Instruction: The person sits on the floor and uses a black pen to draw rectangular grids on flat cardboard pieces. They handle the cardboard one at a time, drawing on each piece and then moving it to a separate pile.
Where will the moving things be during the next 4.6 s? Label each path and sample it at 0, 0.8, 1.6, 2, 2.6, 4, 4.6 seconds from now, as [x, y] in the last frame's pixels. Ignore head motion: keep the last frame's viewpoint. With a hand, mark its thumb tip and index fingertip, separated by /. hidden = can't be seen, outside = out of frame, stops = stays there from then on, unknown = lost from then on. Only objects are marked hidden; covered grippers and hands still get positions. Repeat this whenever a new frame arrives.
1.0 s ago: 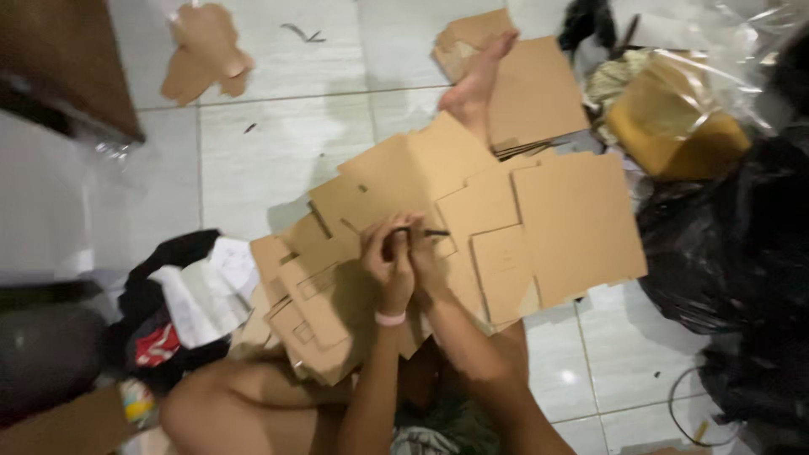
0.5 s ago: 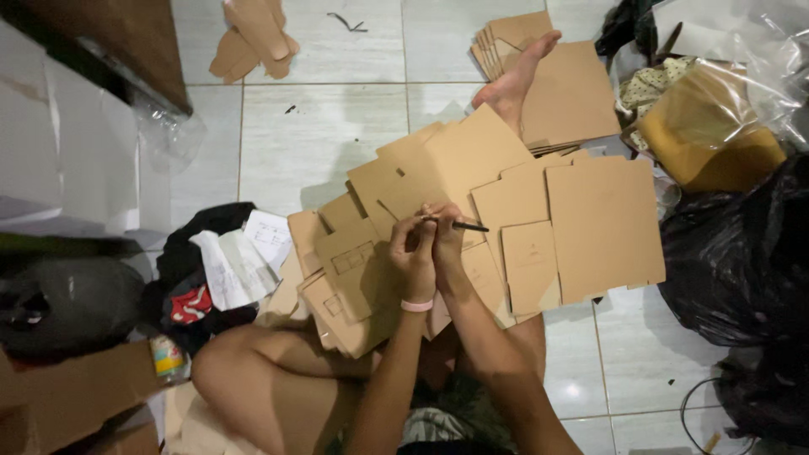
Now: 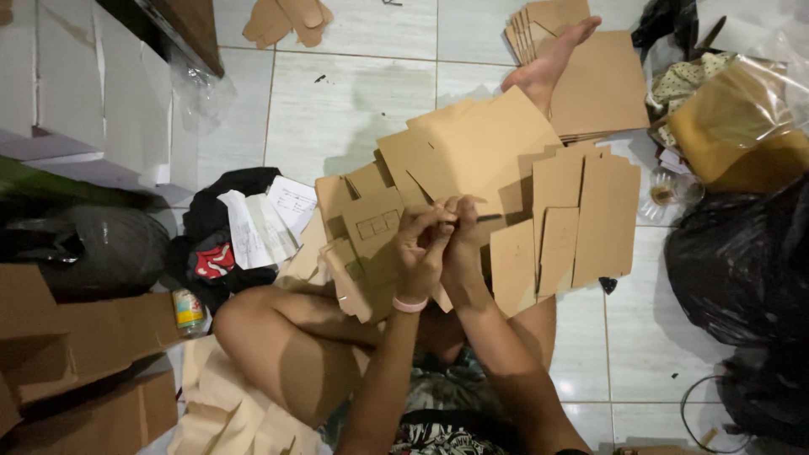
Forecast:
black pen: [473, 221] [642, 317] hidden hidden [654, 263] [571, 192] [563, 184]
stack of flat cardboard pieces with drawn grids: [474, 202] [479, 210] [465, 193] [456, 202] [495, 203] [455, 200] [456, 198]
left hand: [453, 226]/[451, 220] [527, 270]/[518, 250] [410, 260]/[364, 243] [418, 246]/[386, 232] [447, 239]/[413, 214] [376, 257]/[343, 239] [359, 259]/[340, 239]
right hand: [473, 198]/[452, 216] [647, 291]/[632, 283] [576, 163]/[590, 157] [546, 166]/[554, 163] [648, 227]/[627, 229] [558, 183]/[564, 173] [548, 177]/[553, 175]

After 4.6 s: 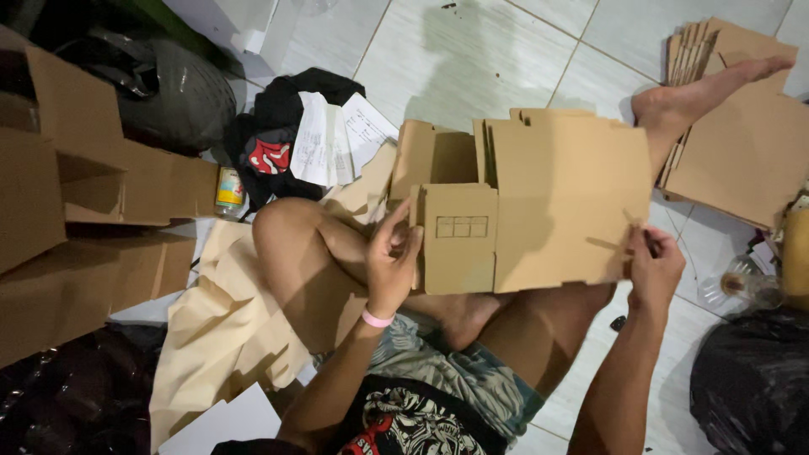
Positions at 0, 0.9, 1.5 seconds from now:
black pen: [648, 243] [671, 263] [565, 256]
stack of flat cardboard pieces with drawn grids: [525, 202] [528, 195] [537, 192]
left hand: [418, 231]/[408, 203] [457, 226]/[443, 193] [475, 221]/[460, 191]
right hand: [637, 228]/[642, 228] [692, 261]/[668, 237] [527, 227]/[531, 226]

